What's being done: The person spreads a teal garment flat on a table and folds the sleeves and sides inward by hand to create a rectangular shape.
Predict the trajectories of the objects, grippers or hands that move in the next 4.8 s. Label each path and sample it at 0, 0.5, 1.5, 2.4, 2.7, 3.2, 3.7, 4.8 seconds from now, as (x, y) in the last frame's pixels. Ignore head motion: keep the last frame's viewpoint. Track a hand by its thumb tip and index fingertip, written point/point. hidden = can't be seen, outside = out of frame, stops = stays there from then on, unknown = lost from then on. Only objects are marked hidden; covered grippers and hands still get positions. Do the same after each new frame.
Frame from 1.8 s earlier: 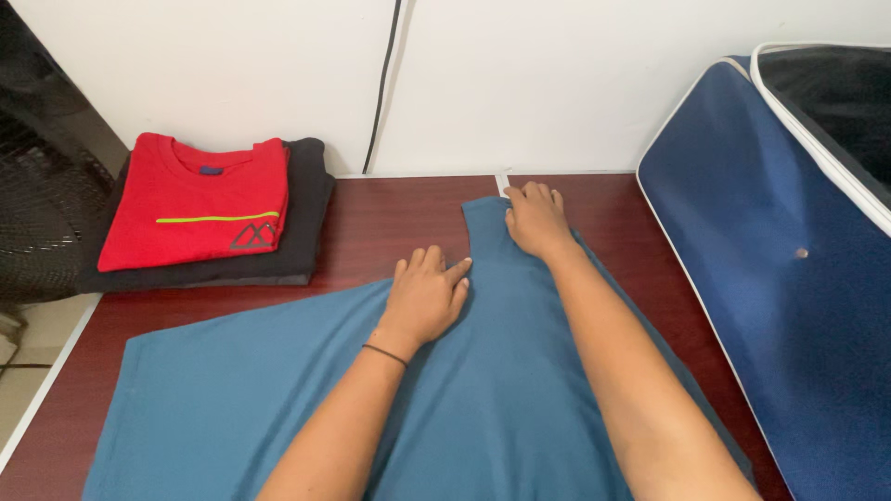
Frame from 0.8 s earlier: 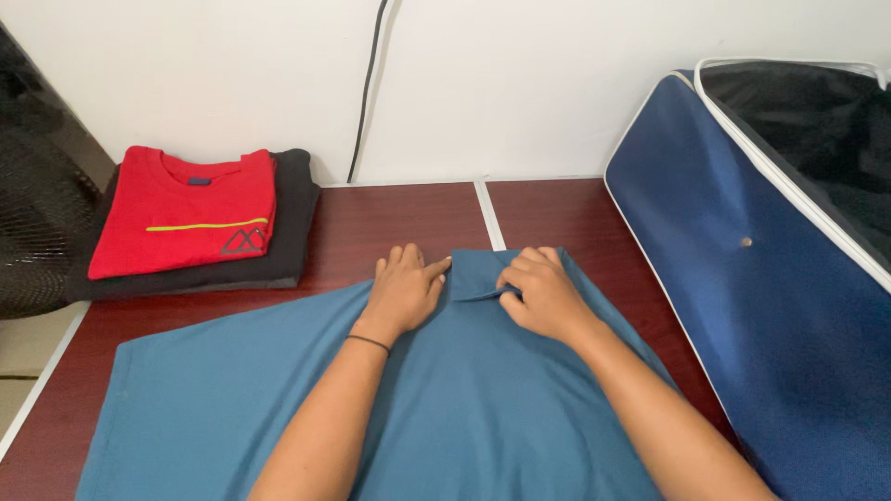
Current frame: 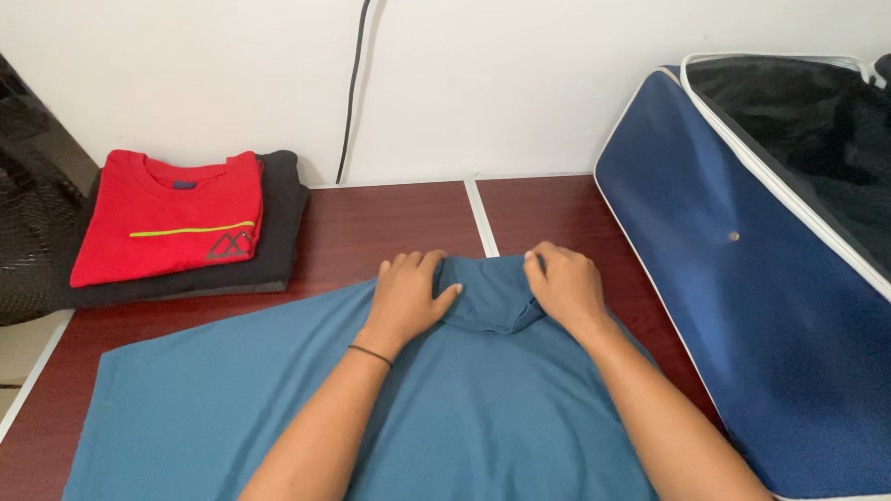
teal T-shirt: (411, 415) (416, 412) (424, 417) (428, 420) (427, 419) (427, 419) (416, 427) (396, 447)
left hand: (457, 288)/(441, 254) (451, 289)/(459, 268) (490, 307)/(500, 275) (504, 320)/(505, 281) (499, 312)/(475, 263) (494, 309)/(469, 255) (396, 320)/(378, 276) (252, 329)/(246, 313)
right hand: (528, 253)/(533, 258) (514, 294)/(530, 276) (541, 308)/(553, 313) (558, 286)/(575, 296) (515, 277)/(516, 257) (502, 282)/(512, 248) (512, 265)/(517, 233) (433, 283)/(430, 251)

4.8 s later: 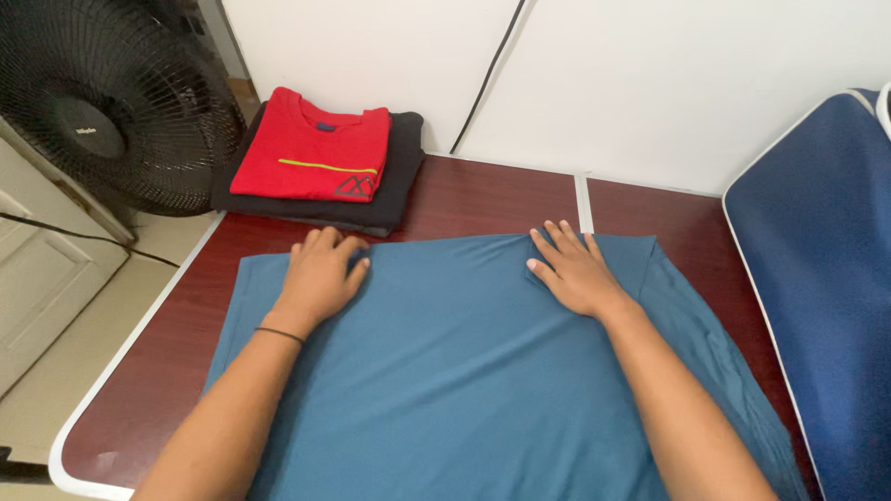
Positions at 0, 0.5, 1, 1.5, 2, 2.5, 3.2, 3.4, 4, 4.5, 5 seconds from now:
teal T-shirt: (466, 404) (468, 410) (465, 409) (466, 406) (457, 393) (454, 386) (455, 400) (455, 402) (457, 400) (453, 401) (445, 405)
left hand: (365, 264)/(362, 249) (320, 258)/(329, 246) (320, 255)/(326, 242) (311, 255)/(309, 254) (290, 243)/(282, 237) (272, 225)/(261, 227) (272, 291)/(262, 292) (272, 305)/(259, 307) (273, 320)/(260, 322) (364, 287)/(358, 266) (381, 294)/(373, 261)
right hand: (532, 262)/(533, 232) (551, 256)/(542, 229) (567, 257)/(561, 228) (580, 256)/(579, 242) (566, 242)/(569, 231) (565, 231)/(565, 220) (590, 277)/(587, 270) (589, 276)/(588, 273) (593, 274)/(592, 274) (541, 266)/(532, 256) (475, 289)/(464, 263)

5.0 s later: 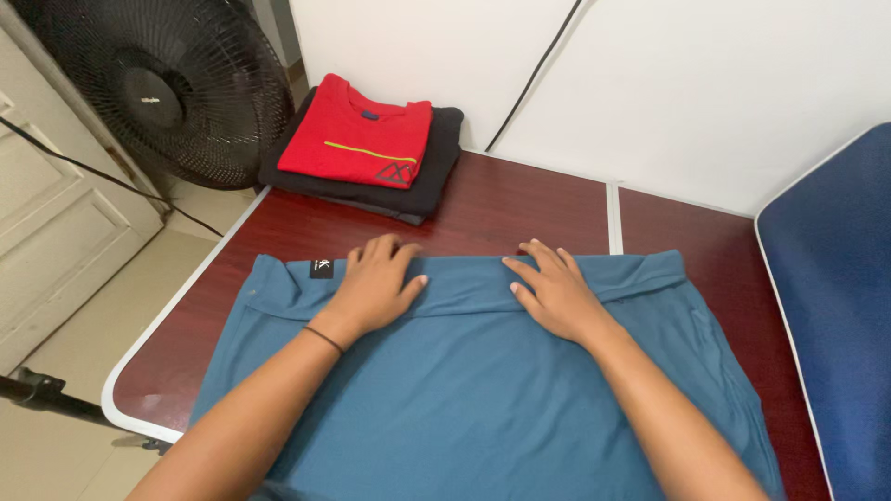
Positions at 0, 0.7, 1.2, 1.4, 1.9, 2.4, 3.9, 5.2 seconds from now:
teal T-shirt: (476, 397) (438, 402) (438, 401) (438, 403) (475, 400) (483, 395) (485, 395) (469, 357)
left hand: (423, 282)/(417, 249) (269, 262)/(250, 274) (244, 272)/(229, 266) (234, 272)/(213, 262) (437, 271)/(424, 266) (501, 320)/(491, 302) (438, 303)/(432, 261) (382, 243)/(369, 227)
right hand: (514, 286)/(505, 261) (338, 314)/(316, 290) (336, 312)/(316, 286) (339, 321)/(324, 287) (479, 324)/(472, 286) (651, 313)/(625, 285) (611, 288)/(612, 265) (564, 241)/(573, 213)

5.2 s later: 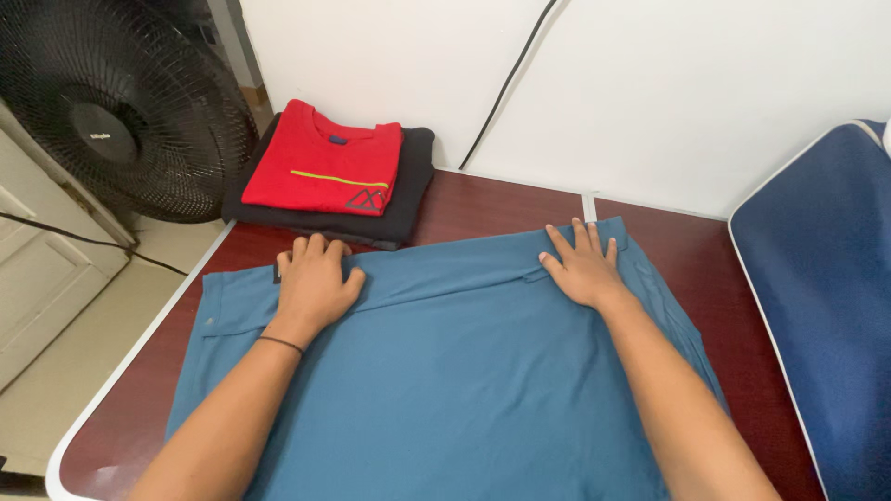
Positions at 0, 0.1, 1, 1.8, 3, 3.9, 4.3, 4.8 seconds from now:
teal T-shirt: (457, 383) (455, 381) (446, 342) (428, 317) (462, 305) (465, 295) (457, 303) (448, 298)
left hand: (359, 272)/(345, 256) (348, 272)/(336, 258) (280, 227)/(272, 221) (317, 229)/(298, 197) (590, 400)/(592, 371) (565, 377)/(587, 375) (593, 430)/(606, 415) (580, 338)/(580, 337)
right hand: (544, 256)/(551, 227) (544, 259)/(546, 219) (537, 209)/(538, 201) (528, 233)/(530, 204) (649, 372)/(649, 365) (662, 417)/(651, 376) (661, 419)/(660, 396) (678, 327)/(657, 317)

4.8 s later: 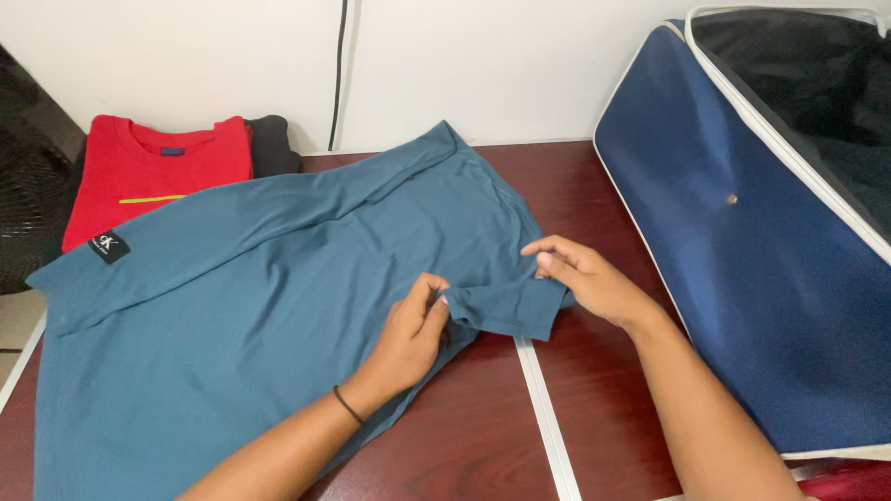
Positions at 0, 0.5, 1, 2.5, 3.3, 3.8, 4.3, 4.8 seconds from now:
left hand: (447, 300)/(449, 299) (427, 283)/(440, 292) (439, 296)/(446, 310) (421, 302)/(403, 256) (403, 298)/(399, 276) (440, 321)/(413, 271) (432, 310)/(406, 277) (452, 345)/(440, 311)
right hand: (537, 261)/(522, 257) (519, 312)/(507, 297) (517, 348)/(507, 312) (456, 220)/(463, 213) (441, 233)/(450, 233) (495, 241)/(503, 244) (507, 248)/(520, 250) (441, 283)/(431, 263)

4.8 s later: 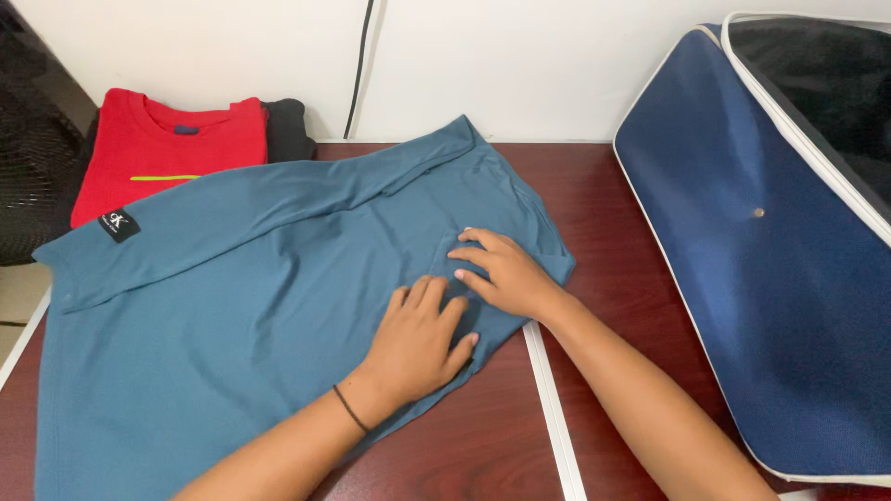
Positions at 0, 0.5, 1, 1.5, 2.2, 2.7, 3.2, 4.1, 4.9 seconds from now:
teal T-shirt: (309, 289) (311, 288) (316, 289) (322, 299) (320, 307) (322, 307) (314, 310) (311, 296) (299, 266)
left hand: (470, 340)/(459, 305) (476, 367)/(463, 308) (448, 318)/(430, 279) (285, 315)/(247, 274) (354, 327)/(333, 287) (305, 332)/(291, 308) (349, 438)/(326, 392) (204, 429)/(248, 389) (58, 357)/(79, 342)
right hand: (460, 276)/(451, 255) (493, 253)/(487, 227) (463, 274)/(454, 246) (454, 285)/(447, 247) (424, 310)/(413, 274) (436, 314)/(436, 290) (516, 341)/(489, 318) (512, 310)/(493, 308) (467, 228)/(458, 219)

